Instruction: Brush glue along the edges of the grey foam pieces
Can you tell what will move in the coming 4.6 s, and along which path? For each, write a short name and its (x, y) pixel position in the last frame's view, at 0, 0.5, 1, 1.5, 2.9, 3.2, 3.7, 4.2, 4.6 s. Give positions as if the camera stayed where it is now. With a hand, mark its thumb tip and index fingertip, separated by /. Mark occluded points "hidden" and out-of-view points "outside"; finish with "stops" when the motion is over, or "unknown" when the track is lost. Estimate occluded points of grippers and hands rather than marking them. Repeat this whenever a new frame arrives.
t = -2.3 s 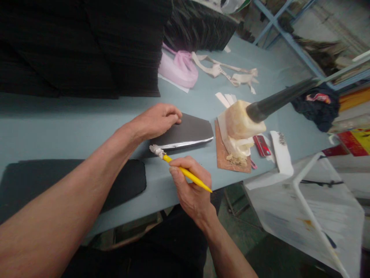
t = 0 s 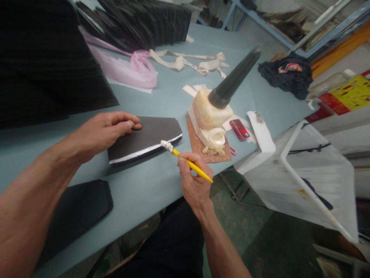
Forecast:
yellow-handled glue brush: (187, 161) (211, 149) (204, 126) (194, 123) (157, 120) (146, 120) (127, 119) (109, 119) (117, 110)
left hand: (139, 125)/(143, 126) (144, 126)/(144, 127) (143, 140)/(149, 134) (142, 143)/(151, 133) (144, 149)/(150, 136) (147, 151)/(152, 137) (150, 152)/(155, 134) stops
right hand: (181, 159)/(176, 160) (205, 145)/(201, 146) (197, 120)/(193, 120) (187, 120)/(183, 119) (150, 116)/(144, 118) (139, 117)/(133, 119) (119, 117)/(113, 118) (99, 118)/(96, 121) (107, 110)/(104, 109)

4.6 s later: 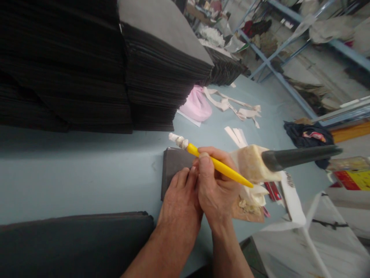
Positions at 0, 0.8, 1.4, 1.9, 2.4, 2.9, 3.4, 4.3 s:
yellow-handled glue brush: (210, 161) (205, 162) (200, 162) (206, 167) (217, 171) (226, 172) (234, 175) (248, 180)
left hand: (197, 190)/(206, 173) (198, 193)/(203, 179) (198, 191)/(208, 173) (203, 196)/(207, 182) (196, 194)/(203, 175) (196, 194)/(199, 174) (196, 194)/(198, 175) (198, 195)/(200, 175)
right hand: (199, 156)/(195, 153) (198, 157)/(192, 157) (195, 159)/(189, 158) (201, 162)/(196, 161) (212, 165)/(207, 164) (222, 167)/(218, 165) (229, 170)/(225, 168) (243, 174)/(238, 171)

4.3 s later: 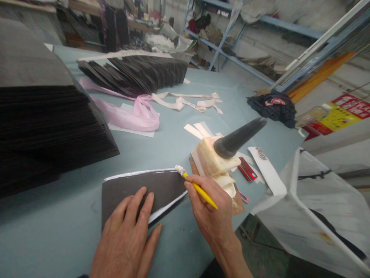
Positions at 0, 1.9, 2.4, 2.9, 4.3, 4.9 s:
yellow-handled glue brush: (196, 187) (285, 210) (261, 189) (244, 175) (253, 185) (253, 185)
left hand: (156, 223)/(154, 197) (161, 220)/(148, 188) (158, 220)/(149, 189) (160, 220)/(149, 190) (139, 235)/(145, 192) (134, 239)/(139, 196)
right hand: (190, 182)/(184, 181) (273, 203)/(262, 201) unknown

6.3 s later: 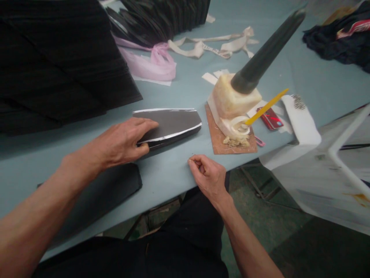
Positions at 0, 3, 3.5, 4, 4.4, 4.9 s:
tapered grey foam piece: (166, 125) (39, 275) outside (55, 204) (66, 196) (83, 195)
left hand: (147, 143)/(158, 127) outside outside (10, 219)/(4, 224) (23, 205)/(20, 217) (52, 201)/(40, 221)
right hand: (192, 159)/(190, 162) (118, 272)/outside (86, 216)/(109, 216) (96, 199)/(131, 203) (101, 191)/(129, 198) (113, 192)/(136, 198)

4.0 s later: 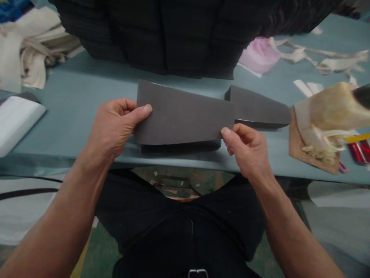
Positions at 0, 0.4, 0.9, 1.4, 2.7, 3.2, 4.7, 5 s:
tapered grey foam piece: (184, 116) (184, 116) (183, 124) stops
left hand: (156, 109)/(140, 114) (159, 106)/(143, 116) (158, 119)/(145, 129) (158, 120)/(145, 131) (153, 115)/(140, 129) (148, 121)/(145, 119) (143, 138)/(153, 125) (143, 141)/(153, 126)
right hand: (217, 126)/(231, 146) (215, 124)/(227, 143) (216, 131)/(226, 148) (220, 134)/(226, 146) (220, 131)/(227, 143) (215, 129)/(225, 147) (218, 131)/(225, 142) (218, 130)/(224, 141)

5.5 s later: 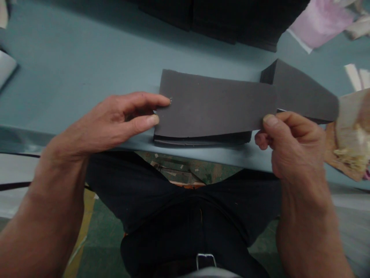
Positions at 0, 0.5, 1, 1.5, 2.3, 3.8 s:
left hand: (160, 118)/(167, 104) (164, 118)/(166, 104) (165, 119)/(167, 105) (158, 119)/(169, 106) (162, 122)/(168, 109) (167, 127)/(168, 109)
right hand: (258, 119)/(262, 132) (258, 118)/(264, 133) (257, 120)/(262, 133) (254, 123)/(255, 134) (254, 123)/(256, 134) (258, 120)/(258, 141)

